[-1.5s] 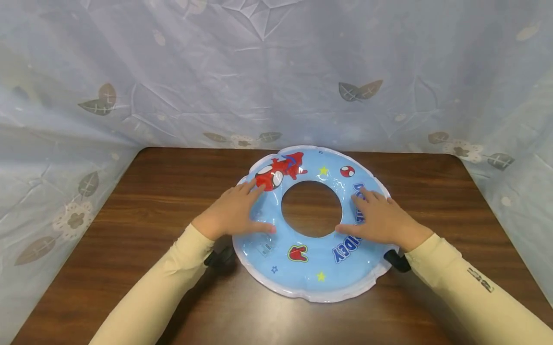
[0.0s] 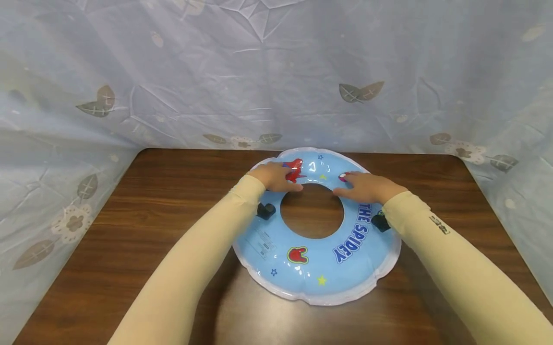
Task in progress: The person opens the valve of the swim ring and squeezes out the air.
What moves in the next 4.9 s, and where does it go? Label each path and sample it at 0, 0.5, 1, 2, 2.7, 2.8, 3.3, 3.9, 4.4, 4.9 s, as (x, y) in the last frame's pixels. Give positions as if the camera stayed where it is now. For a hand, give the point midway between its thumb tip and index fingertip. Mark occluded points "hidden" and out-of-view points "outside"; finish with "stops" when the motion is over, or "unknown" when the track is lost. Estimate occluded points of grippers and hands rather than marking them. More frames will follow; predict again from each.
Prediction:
left hand: (295, 179) (276, 209) (286, 246) (252, 182) (233, 217) (235, 217) (244, 203) (234, 203) (230, 195) (246, 179)
right hand: (337, 185) (347, 206) (339, 234) (364, 202) (380, 202) (384, 200) (382, 207) (387, 212) (389, 209) (384, 197)

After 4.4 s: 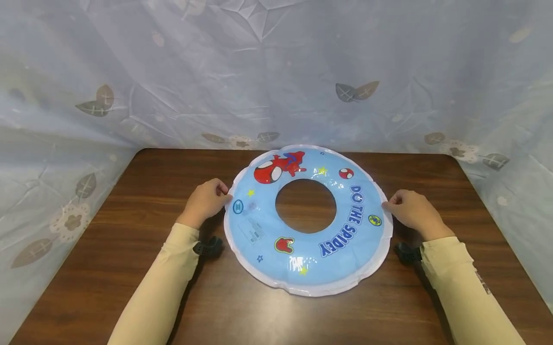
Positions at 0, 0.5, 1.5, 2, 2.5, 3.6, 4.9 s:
left hand: (229, 194) (245, 178) (278, 181) (291, 180) (304, 179) (292, 229) (284, 212)
right hand: (386, 206) (380, 195) (355, 190) (342, 192) (334, 192) (347, 222) (345, 214)

